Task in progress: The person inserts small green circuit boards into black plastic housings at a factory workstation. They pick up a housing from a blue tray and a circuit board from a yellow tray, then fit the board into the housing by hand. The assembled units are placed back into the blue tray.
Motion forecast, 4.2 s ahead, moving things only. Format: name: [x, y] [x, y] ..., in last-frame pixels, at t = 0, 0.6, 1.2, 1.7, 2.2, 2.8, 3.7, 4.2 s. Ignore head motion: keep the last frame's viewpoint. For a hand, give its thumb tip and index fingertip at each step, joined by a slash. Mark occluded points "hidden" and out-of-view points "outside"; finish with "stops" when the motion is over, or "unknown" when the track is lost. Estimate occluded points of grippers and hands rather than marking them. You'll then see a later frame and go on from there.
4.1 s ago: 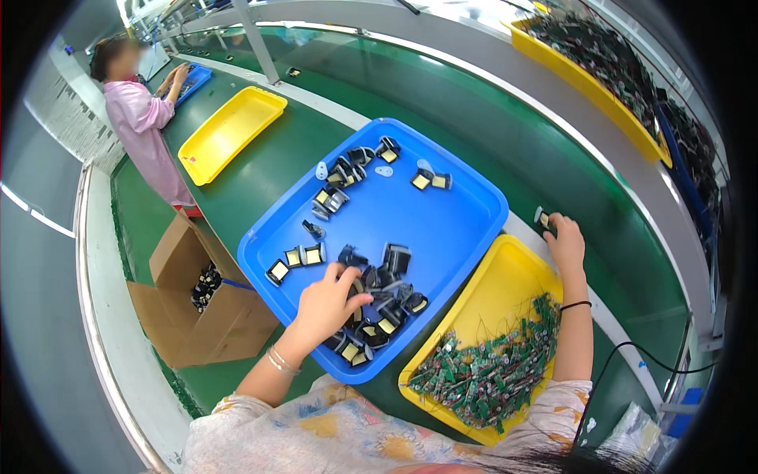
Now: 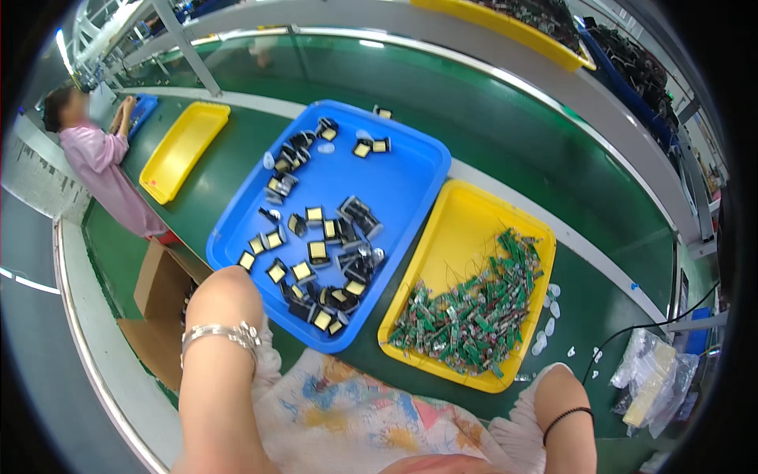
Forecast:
black plastic housing with yellow panel: [327, 129] [333, 129] [337, 141] [349, 180] [471, 261] [468, 272] [478, 263] [477, 264]
small green circuit board with wires: hidden hidden [512, 242] [515, 241] [489, 283] [476, 283] [482, 295] [479, 295]
left hand: outside [334, 121]/[326, 113] [333, 136]/[335, 130] [346, 170]/[342, 178] [462, 267]/[465, 249] [456, 278]/[460, 271] [456, 292]/[464, 272] [454, 291]/[462, 272]

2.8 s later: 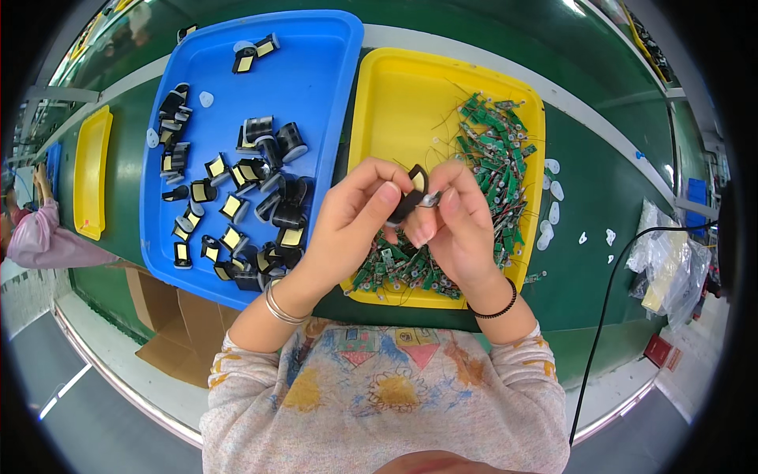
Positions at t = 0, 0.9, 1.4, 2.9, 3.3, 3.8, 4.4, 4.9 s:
black plastic housing with yellow panel: [409, 196] [420, 179] [418, 180] [401, 202] [403, 217] [401, 210] [401, 184] [400, 176]
small green circuit board with wires: [431, 199] [446, 211] [442, 211] [413, 203] [406, 207] [405, 206] [393, 199] [392, 198]
left hand: [400, 196]/[405, 181] [407, 217]/[409, 184] [404, 216]/[406, 185] [387, 225]/[362, 201] [385, 232]/[356, 208] [384, 224]/[357, 204] [381, 199]/[371, 176] [385, 200]/[375, 175]
right hand: [455, 191]/[435, 186] [421, 212]/[437, 200] [415, 209]/[432, 200] [401, 215]/[401, 202] [395, 221]/[397, 210] [395, 222]/[395, 204] [397, 211]/[402, 195] [400, 213]/[405, 195]

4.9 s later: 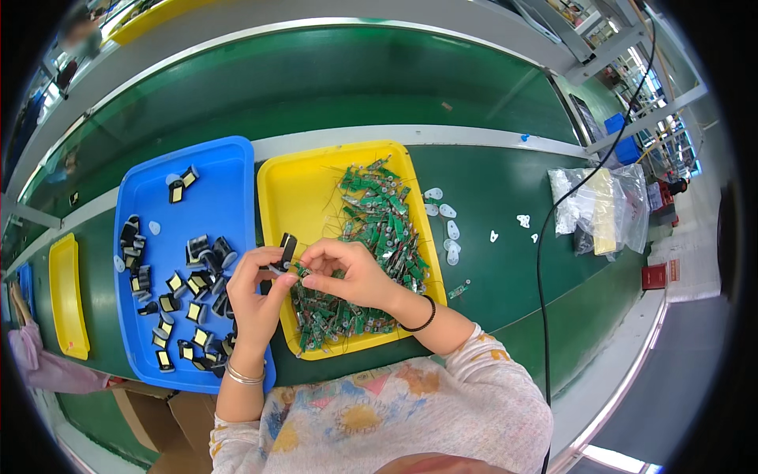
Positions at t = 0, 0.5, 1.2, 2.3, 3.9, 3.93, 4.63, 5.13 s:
black plastic housing with yellow panel: [285, 251] [296, 251] stops
small green circuit board with wires: [298, 270] [315, 262] [318, 264] [319, 270] [319, 270] [318, 270] [320, 268] [320, 260]
left hand: [294, 273]/[281, 258] [305, 276]/[292, 258] [308, 276]/[295, 256] [310, 278]/[297, 261] [305, 278]/[293, 261] [305, 279]/[293, 261] [304, 277]/[296, 258] [304, 273]/[295, 255]
right hand: [307, 279]/[307, 266] [318, 271]/[319, 258] [322, 271]/[322, 256] [321, 283]/[332, 268] [322, 280]/[327, 258] [322, 282]/[326, 259] [322, 277]/[321, 258] [326, 271]/[324, 250]

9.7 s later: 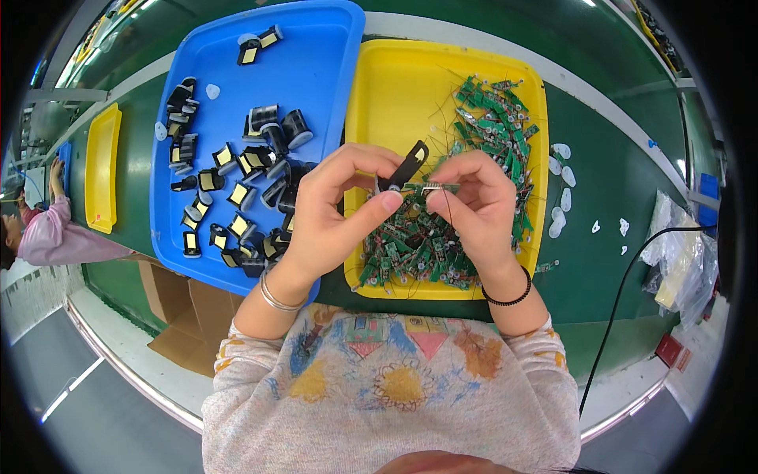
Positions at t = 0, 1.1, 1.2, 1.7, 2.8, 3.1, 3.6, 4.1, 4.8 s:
black plastic housing with yellow panel: [405, 167] [382, 174] [383, 173] [389, 185] [397, 183] [401, 184] [400, 179] [389, 189] [376, 199]
small green circuit board with wires: [431, 187] [412, 181] [411, 185] [408, 195] [417, 188] [414, 187] [401, 192] [396, 203] hidden
left hand: [394, 198]/[394, 172] [380, 188]/[381, 152] [385, 184]/[384, 150] [385, 180]/[395, 153] [395, 185]/[401, 143] [398, 188]/[401, 143] [397, 199]/[406, 153] [385, 208]/[402, 165] [398, 225]/[400, 182]
right hand: [429, 198]/[438, 177] [429, 189]/[434, 175] [429, 189]/[437, 174] [415, 201]/[414, 193] [424, 201]/[431, 185] [421, 199]/[428, 184] [402, 202]/[414, 201] [401, 214]/[411, 207] [398, 220]/[406, 209]

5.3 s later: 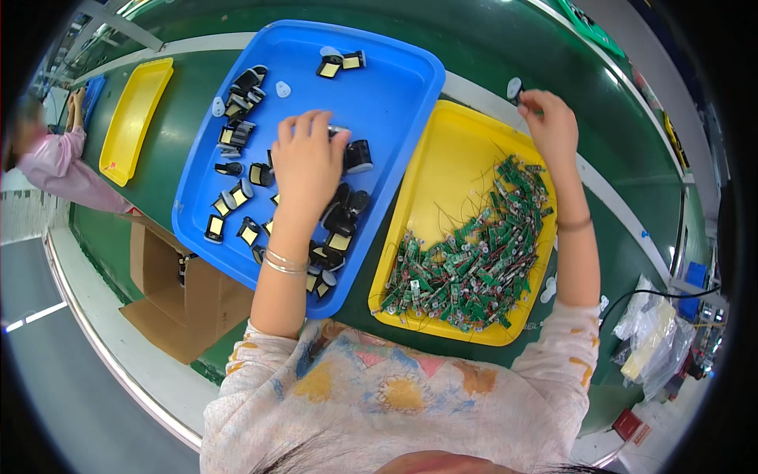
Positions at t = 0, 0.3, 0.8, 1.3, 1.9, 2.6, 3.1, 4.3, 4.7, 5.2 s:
black plastic housing with yellow panel: [519, 92] [499, 72] [389, 11] stops
black plastic housing with yellow panel: [326, 135] [319, 133] [357, 142] [437, 219] [466, 222] [470, 224] [470, 233] [463, 227] [469, 228] [443, 227]
small green circuit board with wires: hidden hidden [518, 184] [496, 219] [479, 242] [478, 252] [462, 259] [458, 258] [474, 247] [453, 246]
left hand: [347, 139]/[333, 120] [323, 136]/[318, 121] [372, 150]/[354, 141] [421, 201]/[430, 218] [451, 249]/[456, 221] [451, 255]/[455, 229] [445, 257]/[453, 235] [435, 236]/[444, 224] [448, 254]/[452, 231] [444, 260]/[425, 238]
right hand: [526, 107]/[524, 101] [508, 83]/[504, 75] [506, 188]/[517, 185] [514, 205]/[512, 209] [472, 248]/[484, 235] [461, 248]/[477, 244] [454, 256]/[472, 254] [441, 256]/[462, 241] [456, 253]/[472, 237] [447, 249]/[455, 240]

